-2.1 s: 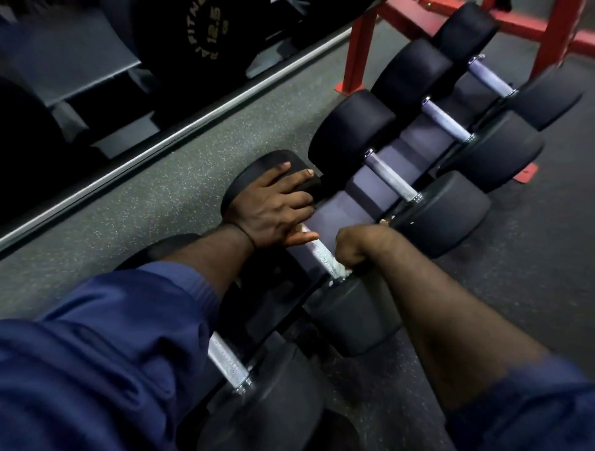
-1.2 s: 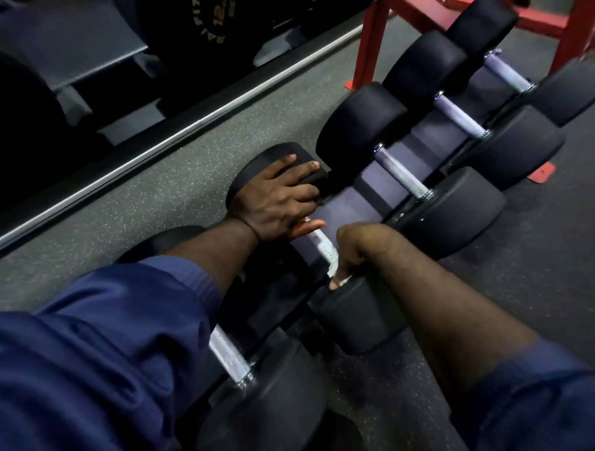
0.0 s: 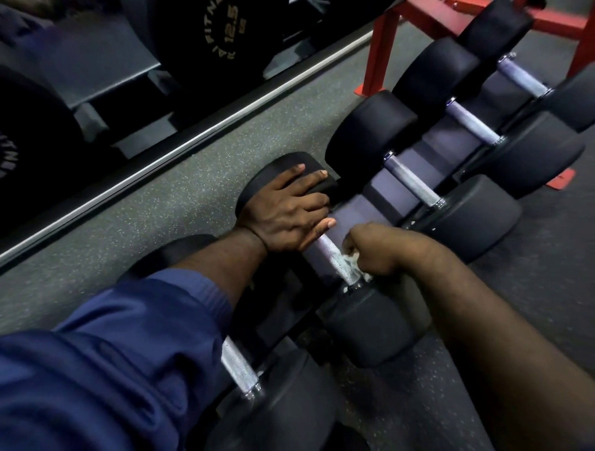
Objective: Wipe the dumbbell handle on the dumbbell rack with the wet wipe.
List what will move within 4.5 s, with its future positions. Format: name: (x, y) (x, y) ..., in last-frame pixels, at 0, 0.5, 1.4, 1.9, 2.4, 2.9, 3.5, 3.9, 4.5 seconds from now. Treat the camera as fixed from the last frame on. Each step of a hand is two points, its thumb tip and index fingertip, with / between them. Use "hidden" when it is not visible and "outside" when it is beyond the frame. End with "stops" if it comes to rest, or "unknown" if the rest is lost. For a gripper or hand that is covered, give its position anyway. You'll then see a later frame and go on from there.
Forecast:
white wet wipe: (352, 265) (335, 278) (323, 275) (338, 251) (312, 233) (321, 265) (316, 230) (332, 247) (365, 231)
left hand: (329, 212)/(322, 205) (329, 213)/(320, 207) (325, 210)/(319, 206) (319, 207)/(330, 178) (308, 187)/(309, 163) (309, 190)/(311, 166) (310, 189)/(312, 165) (310, 188)/(313, 165) (345, 171)/(331, 171)
right hand: (364, 255)/(349, 256) (339, 280)/(319, 276) (330, 271)/(307, 270) (340, 258)/(321, 245) (313, 236)/(312, 233) (319, 242)/(317, 234) (316, 256)/(322, 218) (340, 274)/(331, 278) (375, 228)/(378, 231)

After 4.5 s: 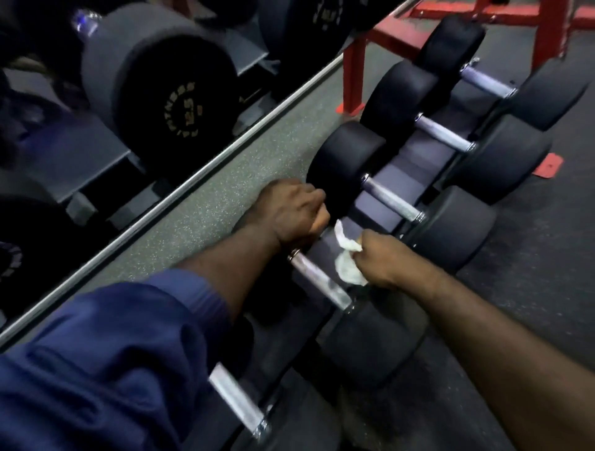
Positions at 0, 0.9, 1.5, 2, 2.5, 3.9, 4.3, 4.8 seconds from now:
white wet wipe: (348, 258) (383, 164) (368, 180) (379, 172) (382, 172) hidden hidden (381, 169)
left hand: (318, 207)/(306, 207) (377, 141)/(376, 138) (376, 141)/(376, 135) (377, 139)/(377, 134) (376, 139)/(374, 134) (376, 139)/(375, 134) (376, 140)/(375, 135) (378, 145)/(377, 135)
right hand: (356, 254)/(361, 255) (372, 177)/(373, 186) (371, 183)/(366, 187) (359, 195)/(361, 187) (351, 195)/(360, 185) (355, 182)/(360, 183) (357, 203)/(356, 195) (369, 194)/(370, 188)

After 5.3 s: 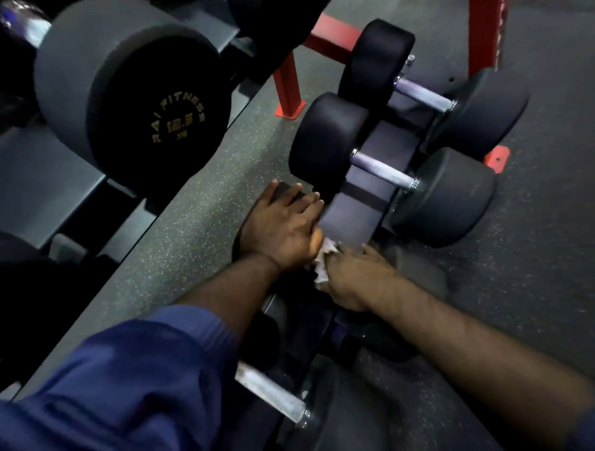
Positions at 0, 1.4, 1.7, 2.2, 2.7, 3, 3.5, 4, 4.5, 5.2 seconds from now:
white wet wipe: (323, 260) (346, 275) (347, 275) (349, 276) (349, 280) (360, 288) (341, 320) (346, 298) (353, 270) (343, 291)
left hand: (314, 227)/(314, 205) (325, 238)/(312, 231) (325, 238)/(313, 234) (325, 234)/(314, 233) (325, 235)/(314, 234) (321, 237)/(310, 235) (322, 237)/(312, 234) (322, 237)/(311, 234) (321, 234)/(312, 232) (321, 232)/(311, 231)
right hand: (316, 285)/(320, 259) (354, 280)/(352, 266) (361, 279)/(356, 265) (365, 275)/(358, 262) (356, 277)/(350, 262) (370, 277)/(357, 266) (335, 292)/(337, 289) (379, 293)/(377, 319) (366, 262)/(355, 263) (354, 272)/(355, 275)

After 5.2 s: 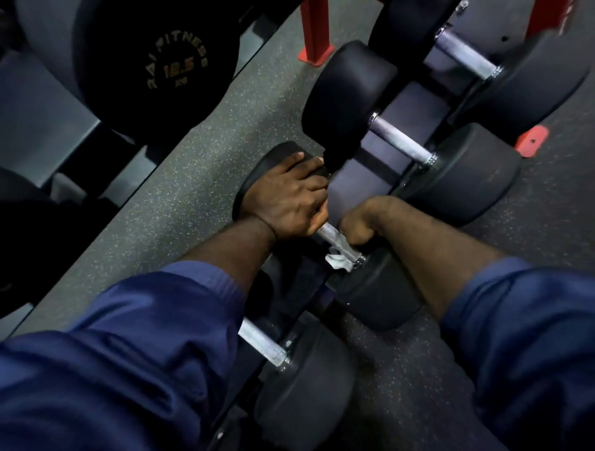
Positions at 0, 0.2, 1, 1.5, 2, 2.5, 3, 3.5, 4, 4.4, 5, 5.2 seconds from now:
white wet wipe: (338, 259) (350, 240) hidden hidden hidden (337, 286) (337, 310) (402, 255) (459, 178) (418, 126) (378, 129) hidden
left hand: (323, 199)/(314, 197) (323, 198)/(314, 197) (319, 202)/(318, 188) (318, 203)/(316, 183) (317, 203)/(317, 183) (320, 208)/(316, 196) (325, 212)/(318, 200) (395, 199)/(371, 208) (412, 171)/(400, 172) (391, 122)/(398, 121) (391, 79)/(386, 79) (394, 79)/(387, 78)
right hand: (352, 242)/(353, 245) (352, 236)/(340, 233) (318, 215)/(307, 216) (322, 216)/(313, 222) (318, 225)/(320, 223) (337, 276)/(338, 267) (337, 300)/(333, 306) (408, 242)/(397, 248) (471, 186)/(452, 177) (431, 136)/(428, 117) (379, 124)/(384, 129) (384, 125)/(385, 131)

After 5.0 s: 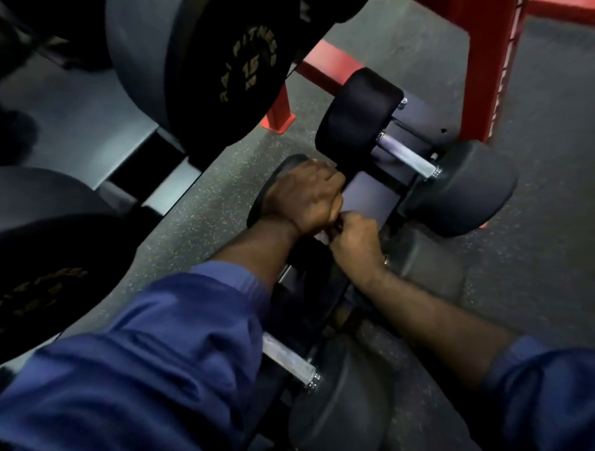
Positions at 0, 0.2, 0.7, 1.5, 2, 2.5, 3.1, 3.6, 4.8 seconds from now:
white wet wipe: (324, 236) hidden hidden hidden (334, 225) hidden hidden hidden hidden
right hand: (326, 230)/(331, 236) (330, 230)/(333, 234) (326, 219)/(332, 213) (327, 223)/(331, 217) (337, 237)/(334, 208) (322, 226)/(321, 228) (329, 230)/(328, 226) (328, 232)/(325, 228) (335, 212)/(335, 221)

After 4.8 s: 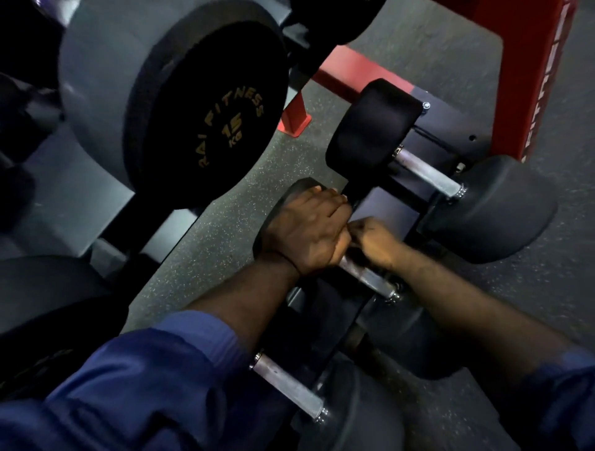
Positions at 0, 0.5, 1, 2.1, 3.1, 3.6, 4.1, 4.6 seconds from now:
white wet wipe: hidden (329, 270) (344, 248) (332, 261) (337, 250) (340, 250) (352, 251) (368, 293)
right hand: (346, 237)/(345, 247) (346, 238)/(338, 243) (351, 238)/(353, 246) (337, 273)/(343, 255) (338, 257)/(351, 263) (348, 256)/(362, 259) (365, 258)/(365, 258) (367, 260)/(383, 260)

